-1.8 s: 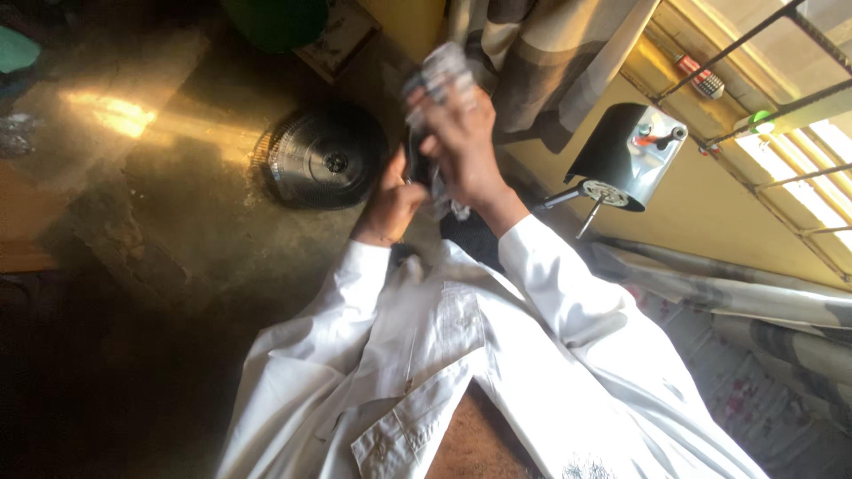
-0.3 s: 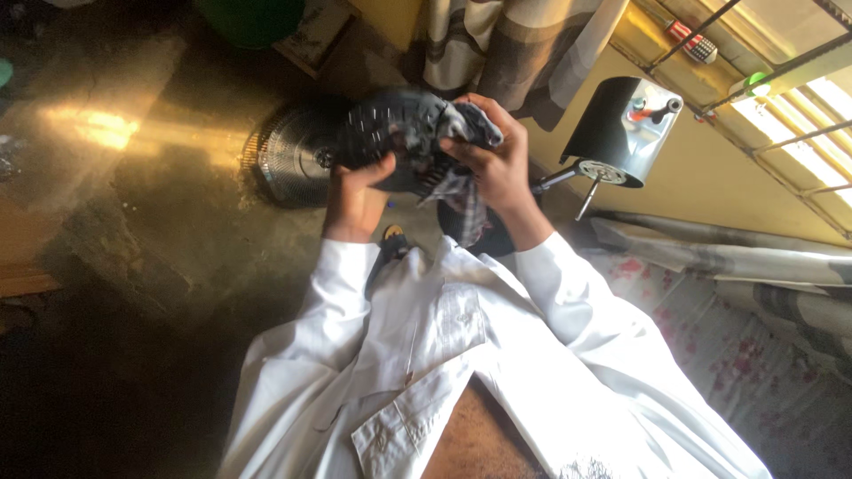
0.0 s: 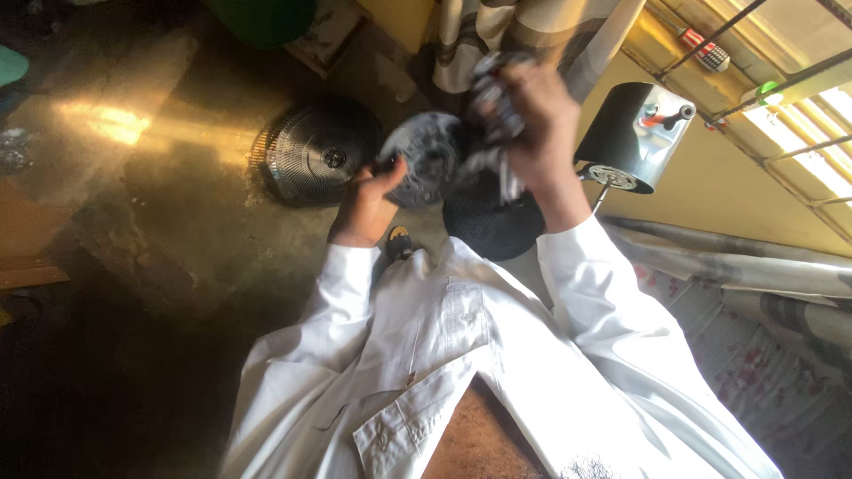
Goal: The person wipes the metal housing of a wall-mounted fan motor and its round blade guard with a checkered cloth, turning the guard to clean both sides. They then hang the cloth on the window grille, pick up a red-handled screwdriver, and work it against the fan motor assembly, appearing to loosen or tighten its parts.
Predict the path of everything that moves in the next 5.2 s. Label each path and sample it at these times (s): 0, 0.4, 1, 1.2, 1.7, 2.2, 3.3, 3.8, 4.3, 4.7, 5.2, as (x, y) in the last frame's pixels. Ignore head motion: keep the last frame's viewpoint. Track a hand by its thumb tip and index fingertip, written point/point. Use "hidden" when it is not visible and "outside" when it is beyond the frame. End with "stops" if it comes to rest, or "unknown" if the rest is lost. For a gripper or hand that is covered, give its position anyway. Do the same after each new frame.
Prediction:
checkered cloth: (495, 104) (422, 102) (401, 100) (429, 40) (410, 44) (485, 139) (743, 85) (722, 38) outside outside hidden
round black perforated motor cover: (422, 160) (420, 110) (418, 100) (396, 113) (425, 98) (423, 165) (395, 219) (375, 220) (384, 212) (445, 204) (429, 174)
left hand: (398, 159)/(412, 142) (365, 134)/(404, 118) (345, 127)/(394, 99) (372, 131)/(397, 100) (365, 127)/(396, 101) (391, 147)/(409, 131) (371, 199)/(373, 191) (351, 204)/(354, 198) (359, 194)/(355, 162) (427, 188)/(446, 175) (395, 132)/(406, 124)
right hand: (485, 108)/(496, 77) (428, 167)/(399, 117) (394, 160)/(376, 115) (421, 129)/(404, 57) (409, 137)/(395, 78) (458, 124)/(464, 121) outside unknown

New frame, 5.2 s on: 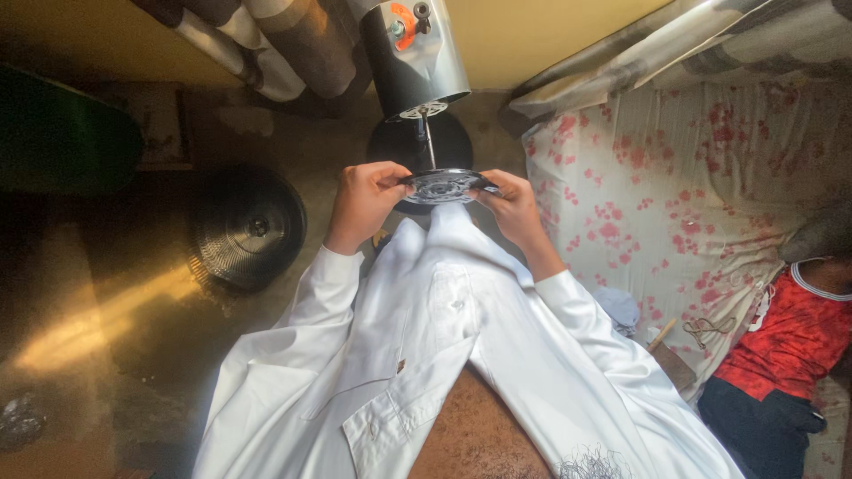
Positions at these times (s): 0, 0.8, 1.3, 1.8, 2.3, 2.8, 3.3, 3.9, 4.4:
round black perforated motor cover: (441, 186) (401, 155) (406, 149) (395, 162) (364, 162) stops
left hand: (408, 185)/(411, 174) (356, 185)/(339, 157) (411, 170)/(422, 174) (407, 184)/(415, 188) (391, 181)/(393, 186) (348, 185)/(365, 195) (338, 201)/(355, 215) (330, 184)/(329, 181) (346, 193)/(346, 188)
right hand: (472, 194)/(469, 184) (438, 160)/(437, 151) (442, 150)/(440, 138) (423, 158)/(421, 147) (421, 143)/(432, 139) (386, 184)/(390, 194) (407, 185)/(379, 209) (379, 190)/(375, 200) (386, 185)/(386, 202)

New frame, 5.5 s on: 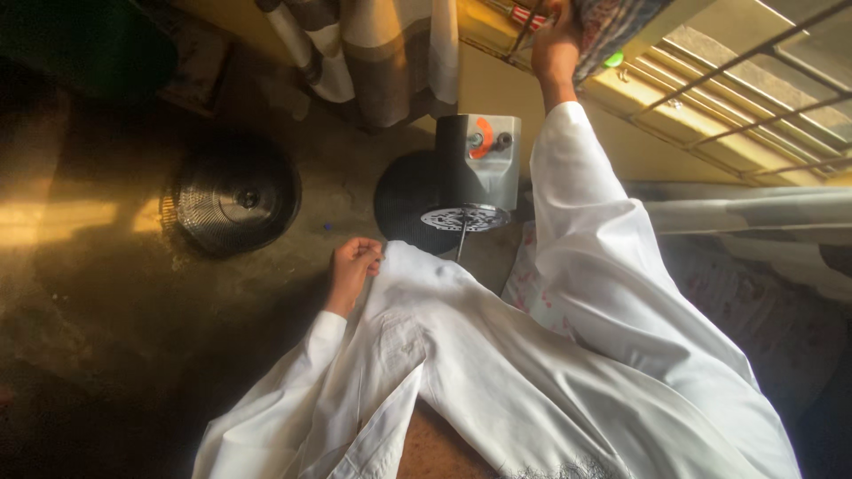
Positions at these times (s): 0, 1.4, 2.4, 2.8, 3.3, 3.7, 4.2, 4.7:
red-handled screwdriver: (528, 19) (588, 41) (594, 100) (612, 181) (454, 243) (405, 256) (386, 309) (381, 290)
left hand: (377, 250)/(379, 247) (396, 271)/(399, 266) (434, 287)/(434, 281) (451, 303)/(464, 293) (465, 286)/(468, 244) (429, 288)/(431, 258) (415, 315)/(415, 294) (421, 297)/(423, 296)
right hand: (542, 5)/outside (570, 63)/(584, 62) (578, 136)/(599, 103) (577, 204)/(585, 191) (505, 231)/(506, 208) (655, 57)/(658, 50) (637, 64)/(648, 53) (546, 197)/(542, 201)

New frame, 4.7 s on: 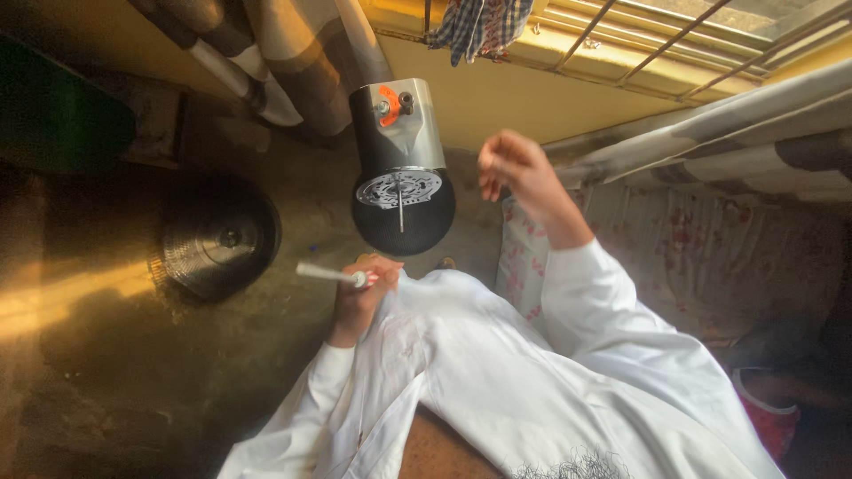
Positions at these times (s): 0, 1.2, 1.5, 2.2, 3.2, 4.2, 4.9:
red-handled screwdriver: (357, 278) (331, 230) (327, 236) (338, 253) (364, 243) (388, 256) (436, 266)
left hand: (395, 276)/(398, 275) (375, 242)/(377, 247) (370, 247)/(373, 253) (372, 248)/(371, 254) (250, 178)/(262, 174) (327, 208)/(338, 196) (384, 181)/(376, 176)
right hand: (485, 154)/(485, 159) (385, 246)/(390, 240) (383, 247)/(395, 246) (362, 283)/(358, 243) (375, 267)/(369, 265) (388, 277)/(381, 258) (432, 289)/(429, 269)

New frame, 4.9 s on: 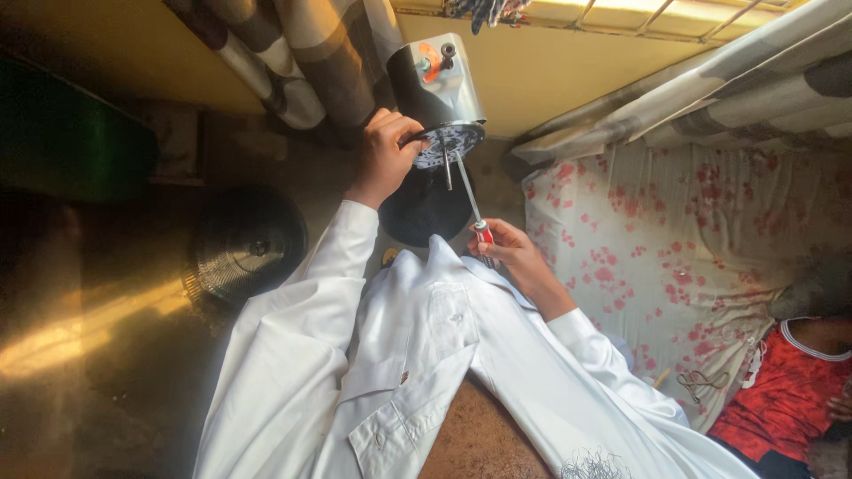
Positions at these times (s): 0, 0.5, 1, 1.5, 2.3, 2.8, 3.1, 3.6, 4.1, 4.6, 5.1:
round black perforated motor cover: (445, 144) (441, 124) (444, 122) (447, 122) (451, 120) (451, 119) stops
red-handled screwdriver: (479, 224) (474, 216) (472, 209) (473, 205) (476, 206) (473, 203) (473, 201) (471, 199) (467, 192) stops
left hand: (425, 141)/(418, 135) (423, 123)/(417, 115) (426, 117)/(420, 110) (428, 120)/(424, 111) (431, 120)/(427, 111) (431, 118)/(427, 107) (430, 117)/(426, 106) (427, 120)/(421, 96) (459, 166)/(471, 176) (457, 159)/(463, 173) (450, 158)/(456, 168)
right hand: (478, 246)/(472, 229) (473, 237)/(466, 224) (472, 228)/(464, 218) (474, 226)/(465, 215) (477, 218)/(469, 214) (487, 205)/(471, 216) (481, 207)/(473, 214) (480, 201)/(468, 207) (484, 194)/(466, 203) (477, 204)/(467, 207) (467, 211)/(470, 209)

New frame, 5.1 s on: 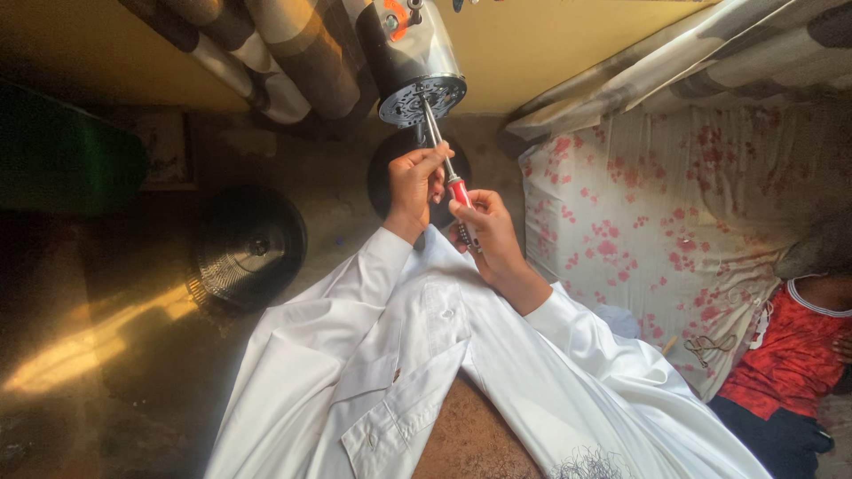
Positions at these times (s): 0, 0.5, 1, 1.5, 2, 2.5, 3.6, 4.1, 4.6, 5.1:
red-handled screwdriver: (453, 180) (457, 176) (471, 181) (468, 183) (459, 183) (448, 185) (448, 179) (450, 177) (449, 184) (464, 192)
left hand: (438, 145)/(446, 155) (448, 134)/(455, 131) (457, 135)/(464, 126) (451, 138)/(459, 129) (432, 149)/(450, 161) (434, 155)/(448, 158) (440, 143)/(448, 157) (438, 137)/(445, 146) (405, 109)/(421, 110) (403, 114)/(417, 113)
right hand: (459, 200)/(463, 197) (474, 190)/(462, 188) (474, 205)/(490, 192) (480, 196)/(471, 198) (483, 187)/(463, 194) (467, 193)/(450, 197) (467, 190)/(452, 199) (466, 187)/(457, 198) (470, 193)/(444, 206) (485, 201)/(460, 214)

